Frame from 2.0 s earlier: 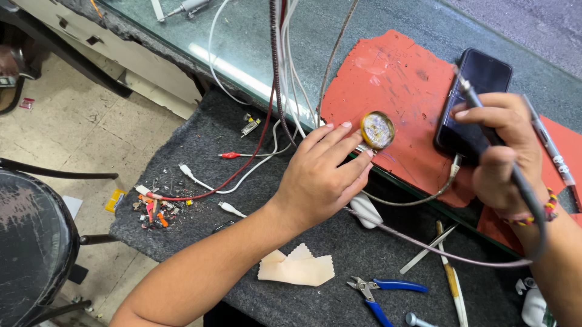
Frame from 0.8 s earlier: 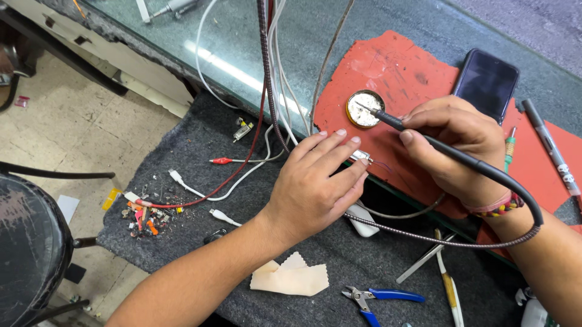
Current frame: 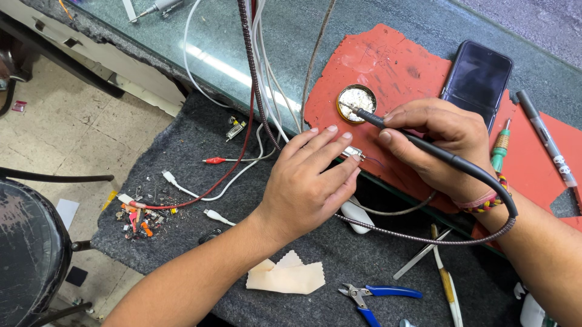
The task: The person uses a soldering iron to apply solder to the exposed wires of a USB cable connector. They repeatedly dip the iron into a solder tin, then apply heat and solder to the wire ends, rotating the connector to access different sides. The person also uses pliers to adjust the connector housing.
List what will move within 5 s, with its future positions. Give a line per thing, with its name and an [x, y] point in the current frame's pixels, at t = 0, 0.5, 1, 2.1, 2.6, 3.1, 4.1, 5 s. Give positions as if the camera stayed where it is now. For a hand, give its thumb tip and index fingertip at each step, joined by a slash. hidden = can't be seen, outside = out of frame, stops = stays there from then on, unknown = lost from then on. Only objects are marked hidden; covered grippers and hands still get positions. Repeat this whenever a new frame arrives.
black soldering iron: [414, 140] [429, 144] [464, 167] [459, 167] [461, 165] [463, 162] [419, 182] [460, 167]
left hand: [353, 180]/[357, 157] [351, 177]/[354, 155] [352, 179]/[355, 156] [351, 179]/[354, 158] [351, 180]/[354, 159] [353, 180]/[358, 159] [362, 197]/[371, 181] [351, 184]/[359, 165]
right hand: [386, 134]/[390, 123] [410, 137]/[411, 131] [436, 171]/[436, 175] [432, 172]/[432, 176] [436, 169]/[434, 173] [437, 166]/[437, 169] [381, 197]/[406, 192] [424, 171]/[427, 166]

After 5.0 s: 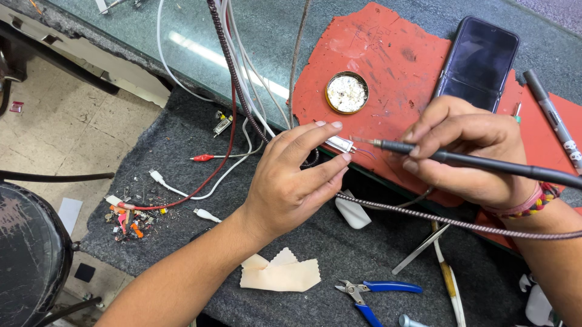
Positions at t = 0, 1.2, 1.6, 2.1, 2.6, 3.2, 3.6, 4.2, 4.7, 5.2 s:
black soldering iron: [455, 158] [452, 170] [452, 172] [444, 139] [425, 132] [424, 127] [422, 126] [418, 126] [449, 141] [462, 156]
right hand: [417, 163]/[419, 158] [410, 178]/[422, 175] [411, 179]/[422, 178] [415, 142]/[416, 128] [398, 132]/[401, 116] [398, 127]/[400, 113] [395, 127]/[397, 112] [393, 129]/[394, 111] [421, 141]/[425, 137] [433, 158]/[438, 162]

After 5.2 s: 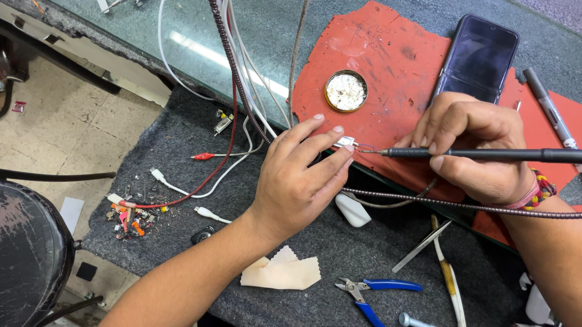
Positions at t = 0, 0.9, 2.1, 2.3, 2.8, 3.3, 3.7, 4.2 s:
black soldering iron: [466, 154] [460, 157] [458, 156] [460, 156] [452, 144] [463, 114] [457, 122] [417, 148]
left hand: [345, 172]/[350, 151] [346, 171]/[349, 150] [347, 170]/[349, 149] [347, 171]/[350, 149] [343, 171]/[345, 152] [341, 171]/[343, 151] [341, 173]/[343, 154] [346, 187]/[346, 168]
right hand: [436, 156]/[441, 161] [436, 160]/[438, 161] [432, 160]/[435, 160] [440, 162]/[442, 162] [438, 144]/[443, 143] [455, 115]/[456, 106] [445, 114]/[438, 108] [383, 181]/[392, 160]

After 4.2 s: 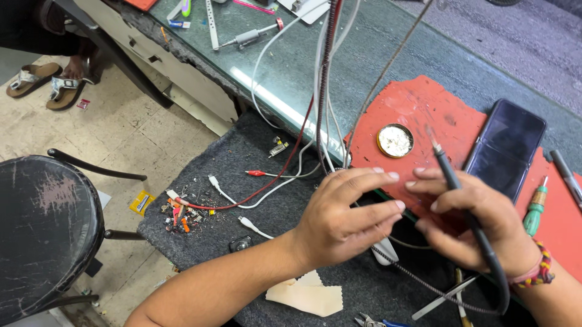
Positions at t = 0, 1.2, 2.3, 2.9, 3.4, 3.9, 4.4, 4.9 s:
black soldering iron: [462, 202] [466, 208] [482, 187] [493, 199] [479, 214] [474, 217] stops
silver USB connector with wires: hidden [414, 211] [394, 195] [377, 178] [370, 173] stops
left hand: [393, 224]/[398, 207] [390, 216]/[393, 198] [384, 203]/[397, 187] [378, 186]/[380, 173] [374, 178]/[373, 167] [372, 176]/[375, 167] [370, 176]/[373, 161] [372, 183]/[374, 163]
right hand: [423, 225]/[438, 208] [416, 215]/[456, 217] [434, 190]/[471, 192] [473, 193]/[461, 187] [446, 202]/[455, 200] [441, 205]/[450, 202] stops

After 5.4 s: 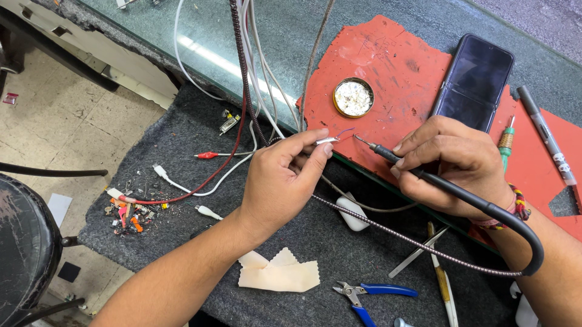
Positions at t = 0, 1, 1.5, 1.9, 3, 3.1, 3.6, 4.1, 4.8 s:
black soldering iron: [432, 179] [449, 155] [438, 173] [461, 152] [445, 173] [436, 180] [428, 178] stops
silver USB connector with wires: [326, 141] [330, 143] [352, 177] [347, 180] [321, 139] [323, 141] stops
left hand: [327, 150]/[329, 133] [330, 151]/[331, 140] [356, 189]/[351, 169] [350, 189]/[346, 173] [315, 142]/[322, 144] [317, 144]/[323, 147] stops
right hand: [398, 173]/[408, 168] [421, 145]/[432, 139] [390, 167]/[414, 161] [415, 149]/[440, 144] [412, 162]/[415, 154] [402, 168]/[405, 161] [396, 170]/[401, 160] stops

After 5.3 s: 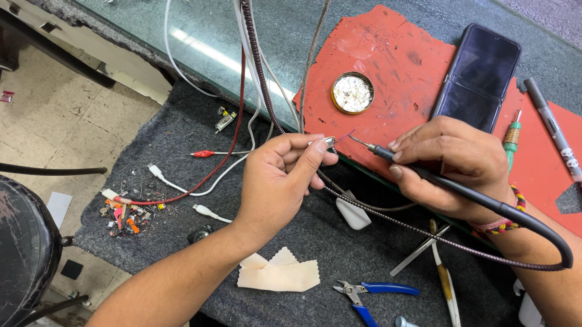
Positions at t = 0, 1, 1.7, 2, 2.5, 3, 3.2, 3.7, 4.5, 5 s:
black soldering iron: [430, 177] [427, 175] [436, 176] [435, 176] [433, 176] [443, 168] [451, 161] [429, 173] [449, 151] [454, 156]
silver USB connector with wires: [325, 143] [326, 148] [325, 148] [326, 148] [328, 149] [329, 150] [333, 153] [357, 169] [342, 160] [332, 150]
left hand: [320, 147]/[327, 142] [329, 157]/[333, 143] [329, 159]/[333, 141] [329, 160]/[333, 142] [330, 160]/[335, 143] [329, 162]/[334, 145] [333, 165]/[340, 147] [348, 183]/[358, 168] [339, 176]/[346, 154] [331, 160]/[335, 142]
right hand: [396, 167]/[401, 159] [395, 168]/[401, 156] [403, 164]/[410, 160] [403, 164]/[409, 161] [402, 166]/[407, 161] [411, 154]/[419, 146] [415, 144]/[414, 138] [389, 171]/[397, 159] [410, 139]/[423, 127] [432, 158]/[417, 141]

